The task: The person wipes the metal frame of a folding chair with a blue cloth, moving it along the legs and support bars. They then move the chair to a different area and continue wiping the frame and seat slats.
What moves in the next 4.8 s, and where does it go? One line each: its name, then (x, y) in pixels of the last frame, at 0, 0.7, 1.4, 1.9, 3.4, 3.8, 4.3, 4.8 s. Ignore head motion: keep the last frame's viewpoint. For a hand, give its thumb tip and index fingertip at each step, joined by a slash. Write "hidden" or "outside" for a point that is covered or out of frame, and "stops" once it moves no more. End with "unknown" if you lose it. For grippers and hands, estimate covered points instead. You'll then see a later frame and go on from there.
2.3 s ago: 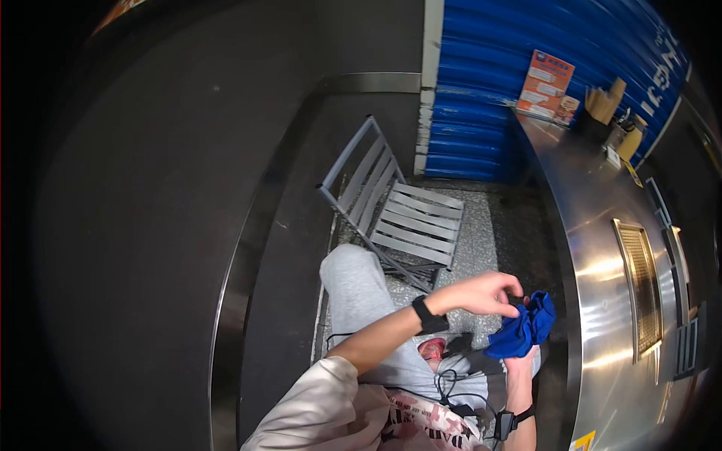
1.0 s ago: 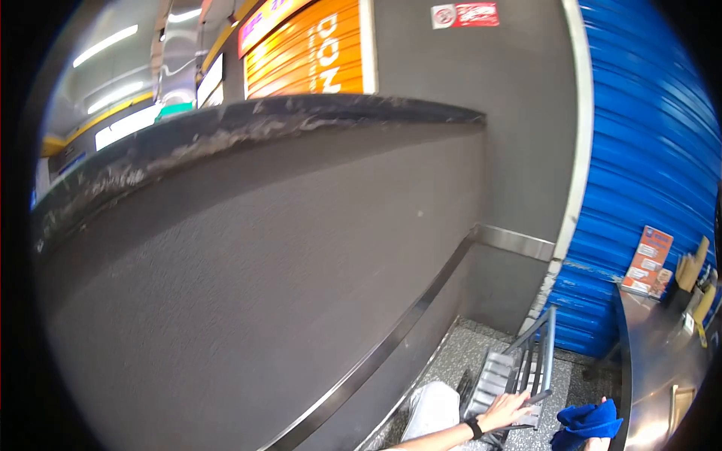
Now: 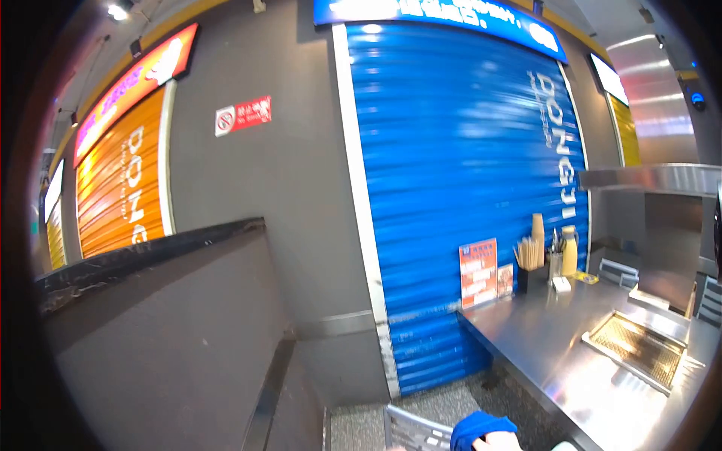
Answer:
gray slatted folding chair: hidden (409, 447) outside outside outside outside outside outside
blue cloth: hidden (464, 435) (414, 424) (385, 419) (560, 432) outside outside outside

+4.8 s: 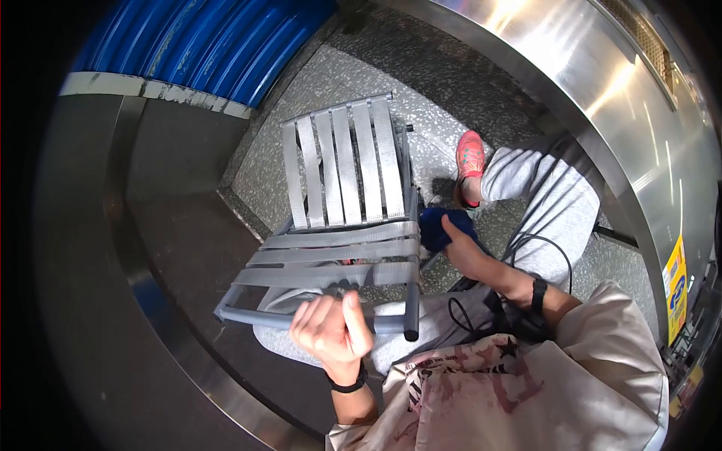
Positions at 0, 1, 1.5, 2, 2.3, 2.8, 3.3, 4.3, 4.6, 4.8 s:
gray slatted folding chair: (341, 228) (344, 211) (338, 221) (334, 233) (333, 236) (332, 232) (347, 217) (361, 233) (361, 233) (309, 245)
blue cloth: (442, 229) (449, 214) (477, 208) (395, 190) (388, 187) (392, 186) (421, 195) (439, 182) (420, 190) (406, 178)
left hand: (346, 289)/(346, 318) (329, 70)/(322, 108) (284, 99)/(301, 134) (286, 102)/(297, 133) (287, 95)/(298, 132) (291, 92)/(299, 133) (315, 88)/(317, 132) (340, 100)/(328, 143) (340, 99)/(331, 143) (343, 102)/(333, 150)
right hand: (440, 217)/(427, 223) (454, 229)/(458, 222) (505, 206)/(497, 204) (377, 148)/(374, 100) (365, 143)/(367, 92) (354, 119)/(365, 91) (402, 159)/(414, 137) (464, 154)/(440, 113) (421, 142)/(414, 112) (412, 134)/(402, 103)

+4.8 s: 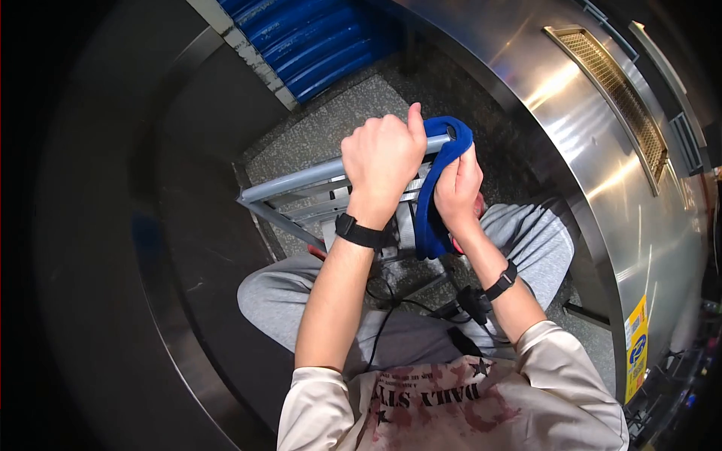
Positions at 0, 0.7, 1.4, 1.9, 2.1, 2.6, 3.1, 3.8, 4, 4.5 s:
gray slatted folding chair: (344, 205) (382, 183) (369, 206) (349, 210) (349, 206) (416, 201) (450, 197) (452, 197) (424, 195) (385, 201)
blue cloth: (434, 183) (429, 224) (445, 219) (463, 187) (453, 203) (436, 237) (444, 231) (453, 225) (469, 211) (443, 203)
left hand: (418, 109)/(391, 142) (410, 101)/(392, 133) (420, 115)/(396, 147) (427, 120)/(405, 152) (422, 116)/(400, 149) (428, 118)/(402, 153) (435, 144)/(409, 188) (430, 135)/(401, 184) (416, 111)/(389, 147) (424, 104)/(403, 130)
right hand: (449, 152)/(450, 128) (440, 215)/(441, 198) (449, 204)/(449, 179) (468, 166)/(460, 149) (458, 178)/(451, 175) (445, 217)/(432, 223) (449, 198)/(434, 212) (457, 195)/(444, 203) (478, 190)/(463, 181) (448, 175)/(453, 158)

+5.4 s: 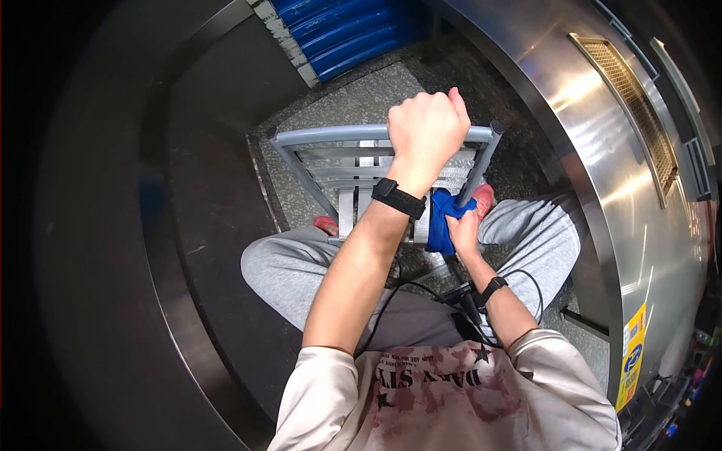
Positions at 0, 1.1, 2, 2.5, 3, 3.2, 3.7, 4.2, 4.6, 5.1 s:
gray slatted folding chair: (375, 175) (365, 177) (363, 177) (375, 172) (399, 183) (401, 177) (408, 163) (396, 155) (388, 157) (379, 152)
blue cloth: (446, 220) (454, 201) (450, 208) (446, 216) (452, 218) (456, 214) (428, 214) (368, 207) (303, 174) (294, 179)
left hand: (455, 93)/(437, 117) (454, 96)/(438, 115) (459, 95)/(440, 114) (459, 99)/(439, 120) (435, 118)/(413, 122) (304, 107)/(299, 119) (277, 114)/(299, 111) (254, 130)/(283, 122) (253, 128)/(278, 124) (262, 127)/(280, 120)
right hand: (445, 209)/(453, 204) (474, 180)/(488, 170) (478, 188)/(482, 189) (468, 210)/(469, 211) (468, 215)/(470, 214) (465, 216)/(467, 215) (400, 246)/(411, 221) (316, 212)/(326, 187) (283, 193)/(294, 172) (287, 206)/(292, 197)

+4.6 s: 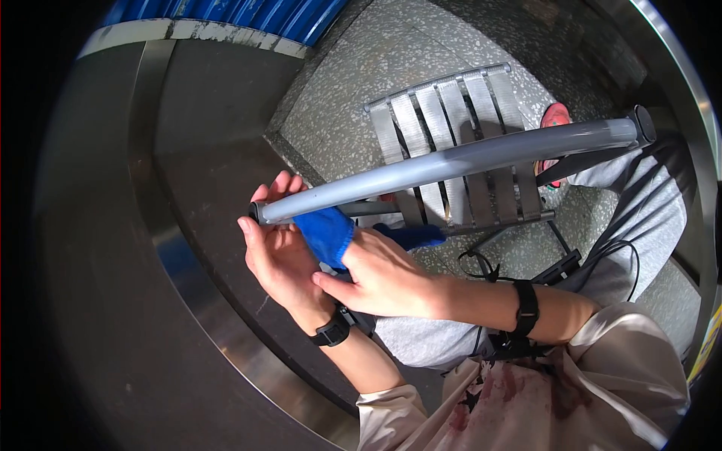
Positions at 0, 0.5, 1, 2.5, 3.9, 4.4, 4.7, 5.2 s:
gray slatted folding chair: (449, 160) (434, 167) (438, 165) (456, 174) (409, 196) (402, 202) (416, 215) (432, 205)
blue cloth: (336, 235) (328, 224) (359, 212) (382, 209) (350, 218) (313, 256) (307, 277) (268, 279)
left hand: (233, 225)/(264, 184) (242, 220)/(264, 174) (244, 217)/(266, 172) (247, 218)/(266, 171) (252, 244)/(269, 188) (262, 237)/(274, 192) (266, 233)/(273, 192) (293, 234)/(282, 200)
right hand: (323, 278)/(322, 238) (336, 264)/(337, 250) (364, 247)/(369, 233) (374, 232)/(392, 228) (339, 244)/(357, 237) (301, 284)/(332, 285) (297, 313)/(307, 286) (280, 298)/(233, 220)

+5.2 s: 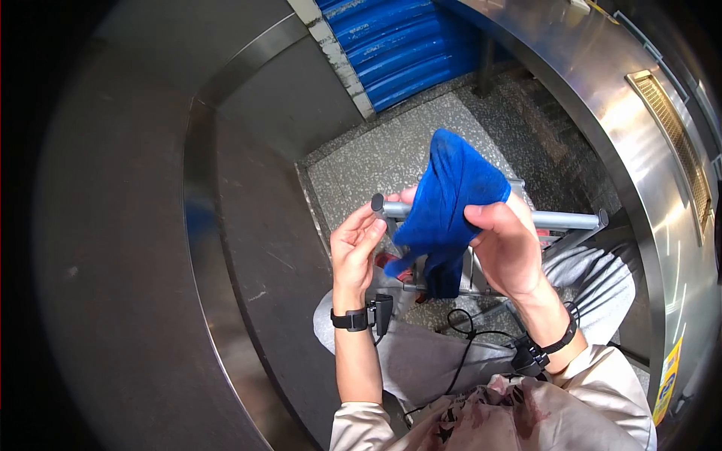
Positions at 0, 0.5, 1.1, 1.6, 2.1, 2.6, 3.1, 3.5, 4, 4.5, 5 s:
gray slatted folding chair: (485, 231) (472, 238) (419, 277) (416, 273) (427, 275) (461, 264) (479, 246) (475, 235) (441, 228) (416, 249) (393, 253)
blue cloth: (449, 203) (435, 228) (351, 227) (357, 234) (336, 258) (380, 249) (392, 228) (409, 241) (410, 244) (384, 249) (421, 250)
left hand: (381, 223)/(380, 198) (372, 223)/(378, 203) (349, 233)/(355, 208) (326, 225)/(346, 225) (323, 245)/(322, 224) (401, 237)/(391, 222) (392, 206)/(400, 194) (410, 222)/(412, 218) (409, 253)/(398, 236) (379, 245)/(389, 249) (415, 240)/(423, 241)
right hand: (471, 205)/(436, 168) (457, 214)/(411, 190) (335, 218)/(333, 205) (336, 186)/(338, 193) (334, 213)/(332, 196) (384, 219)/(406, 212) (397, 197)/(420, 199) (396, 189)/(421, 192) (394, 203)/(418, 204) (392, 220)/(418, 216) (388, 258)/(411, 250)

